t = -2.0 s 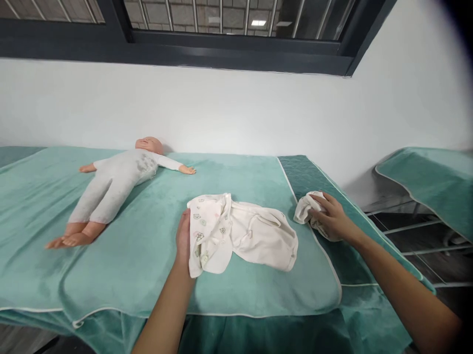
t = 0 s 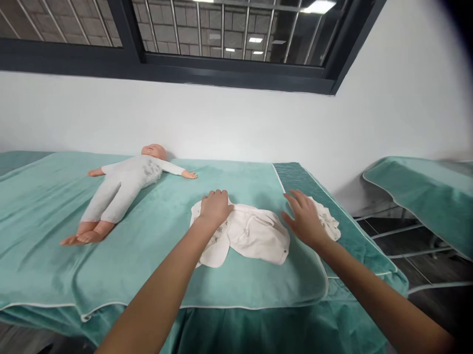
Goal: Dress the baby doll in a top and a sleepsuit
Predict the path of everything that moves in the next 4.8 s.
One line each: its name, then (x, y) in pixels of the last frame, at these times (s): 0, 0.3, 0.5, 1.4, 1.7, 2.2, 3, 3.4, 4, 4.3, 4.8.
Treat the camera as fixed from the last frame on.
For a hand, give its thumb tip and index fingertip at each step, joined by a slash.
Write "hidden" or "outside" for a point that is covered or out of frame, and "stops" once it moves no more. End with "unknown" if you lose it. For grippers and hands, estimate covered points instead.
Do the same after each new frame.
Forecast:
white printed baby top: (240, 232) (238, 231) (234, 228) (243, 205) (234, 233) (234, 227) (232, 215) (230, 206) stops
left hand: (232, 204)/(228, 201) (229, 201)/(233, 199) (227, 187)/(235, 188) (184, 179)/(185, 178) (196, 193)/(183, 194) (221, 213)/(220, 208) (219, 195)/(211, 181) (220, 189)/(211, 176) (221, 186)/(212, 176) (220, 186)/(212, 178) (220, 187)/(212, 180)
right hand: (285, 211)/(284, 196) (249, 208)/(246, 196) (243, 193)/(237, 192) (313, 184)/(298, 179) (291, 193)/(283, 195) (242, 214)/(240, 206) (244, 196)/(248, 185) (240, 189)/(246, 179) stops

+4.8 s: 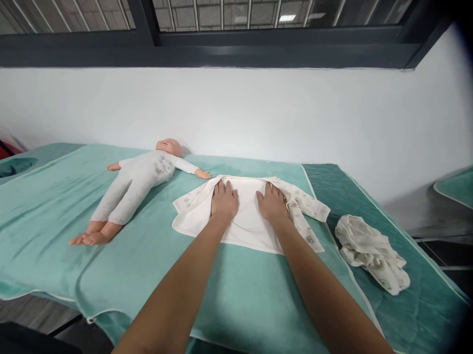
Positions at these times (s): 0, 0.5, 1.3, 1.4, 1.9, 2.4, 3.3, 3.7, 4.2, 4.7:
left hand: (236, 190)/(228, 181) (236, 191)/(229, 183) (239, 195)/(236, 187) (238, 195)/(236, 188) (235, 197)/(235, 195) (224, 237)/(221, 243) (206, 231)/(209, 236) (179, 206)/(174, 209) (169, 189)/(168, 189) (196, 214)/(194, 215)
right hand: (260, 191)/(269, 182) (260, 191)/(269, 184) (261, 191)/(268, 185) (262, 192)/(268, 185) (261, 193)/(268, 185) (260, 196)/(260, 194) (220, 199)/(222, 190) (218, 199)/(222, 190) (221, 198)/(223, 189) (224, 196)/(222, 191)

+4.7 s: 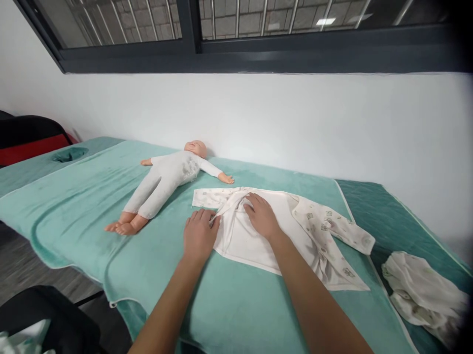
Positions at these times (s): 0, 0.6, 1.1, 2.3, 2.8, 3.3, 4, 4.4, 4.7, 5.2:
white printed baby top: (279, 231) (289, 230) (292, 231) (287, 234) (281, 231) (279, 230) (276, 229) (276, 231) stops
left hand: (219, 218)/(216, 219) (261, 244)/(262, 233) (263, 256)/(260, 247) (249, 249)/(253, 246) (202, 237)/(202, 223) (210, 231)/(211, 227) (207, 233)/(212, 229) (203, 236)/(209, 229) (200, 239)/(206, 227) (225, 240)/(233, 227)
right hand: (248, 204)/(245, 197) (254, 207)/(253, 197) (269, 202)/(264, 194) (265, 201)/(263, 197) (240, 211)/(236, 198) (241, 198)/(233, 194) (240, 201)/(236, 200) (240, 193)/(234, 193) (241, 193)/(234, 190) (241, 195)/(238, 192)

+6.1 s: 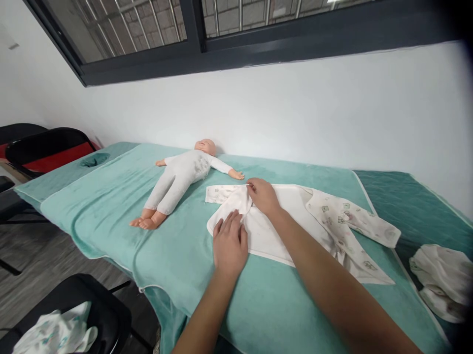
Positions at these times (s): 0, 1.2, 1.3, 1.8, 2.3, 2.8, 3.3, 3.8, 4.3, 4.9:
white printed baby top: (292, 223) (291, 223) (290, 223) (281, 224) (289, 223) stops
left hand: (240, 228)/(245, 216) (244, 224)/(240, 211) (245, 224)/(240, 211) (245, 223)/(242, 212) (244, 222)/(241, 212) (243, 221)/(241, 213) (243, 222)/(241, 213) (353, 270)/(346, 252) (385, 265)/(375, 261) (411, 289)/(393, 282)
right hand: (251, 185)/(247, 184) (236, 200)/(234, 189) (236, 201)/(235, 190) (285, 208)/(284, 195) (351, 204)/(344, 202) (371, 213)/(379, 212) (349, 206)/(350, 199) (346, 205)/(343, 208) (357, 200)/(354, 203) (363, 202)/(357, 191)

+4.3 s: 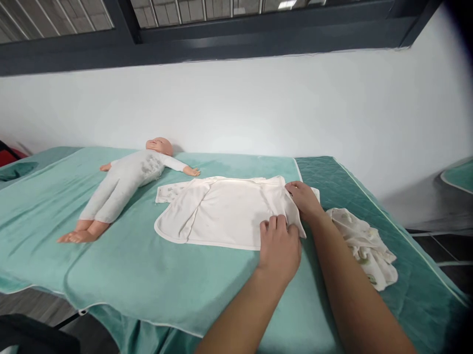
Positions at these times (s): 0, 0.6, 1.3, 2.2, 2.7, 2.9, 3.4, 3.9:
left hand: (300, 235)/(295, 234) (313, 250)/(306, 247) (305, 247)/(304, 248) (288, 228)/(296, 230) (276, 221)/(284, 219) (226, 197)/(232, 191) (219, 187)/(219, 178) (214, 191)/(215, 184)
right hand: (286, 185)/(285, 188) (288, 186)/(284, 178) (263, 197)/(258, 185) (255, 197)/(254, 184) (255, 198)/(253, 184) (255, 198)/(253, 183) (254, 196)/(254, 183) (260, 202)/(261, 190)

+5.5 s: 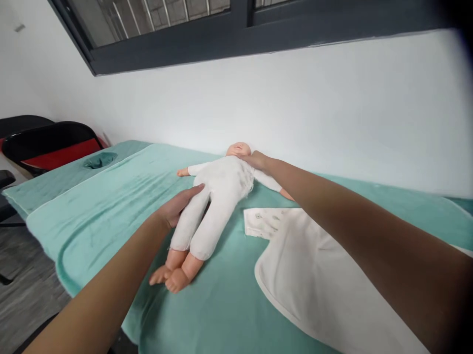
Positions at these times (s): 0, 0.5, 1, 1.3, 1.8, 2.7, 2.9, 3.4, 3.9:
white printed baby top: (333, 275) (333, 275) (333, 275) (377, 289) (309, 261) (309, 258) (308, 260) (308, 261) (304, 259)
baby doll: (223, 187) (418, 247) (382, 245) (405, 263) (419, 272) (446, 282) (441, 281) (429, 277) (421, 274)
left hand: (206, 185)/(214, 200) outside/(421, 254) unknown

